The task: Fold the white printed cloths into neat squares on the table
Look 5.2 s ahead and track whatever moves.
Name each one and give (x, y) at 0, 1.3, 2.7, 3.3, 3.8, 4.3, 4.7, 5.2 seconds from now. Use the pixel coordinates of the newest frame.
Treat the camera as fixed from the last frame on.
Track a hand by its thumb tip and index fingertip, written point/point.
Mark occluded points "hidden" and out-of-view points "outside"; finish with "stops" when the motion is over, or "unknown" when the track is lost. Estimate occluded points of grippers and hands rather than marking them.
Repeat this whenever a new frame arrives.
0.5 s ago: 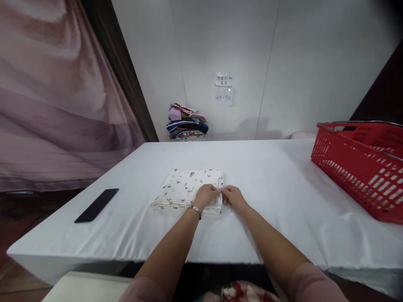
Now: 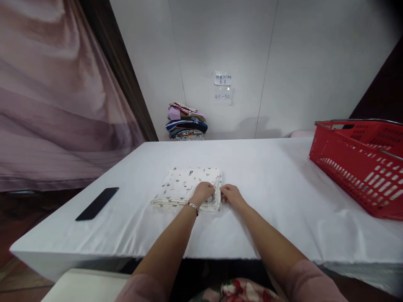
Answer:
left hand: (213, 191)/(213, 192) (216, 205)/(214, 201) (211, 199)/(211, 206) (211, 198)/(210, 202) (212, 204)/(213, 205) (213, 201)/(214, 205) (210, 203)/(216, 203) (210, 201)/(214, 202)
right hand: (219, 189)/(221, 192) (217, 200)/(221, 205) (215, 206)/(218, 208) (215, 206)/(219, 209) (217, 202)/(216, 206) (216, 204)/(218, 207) stops

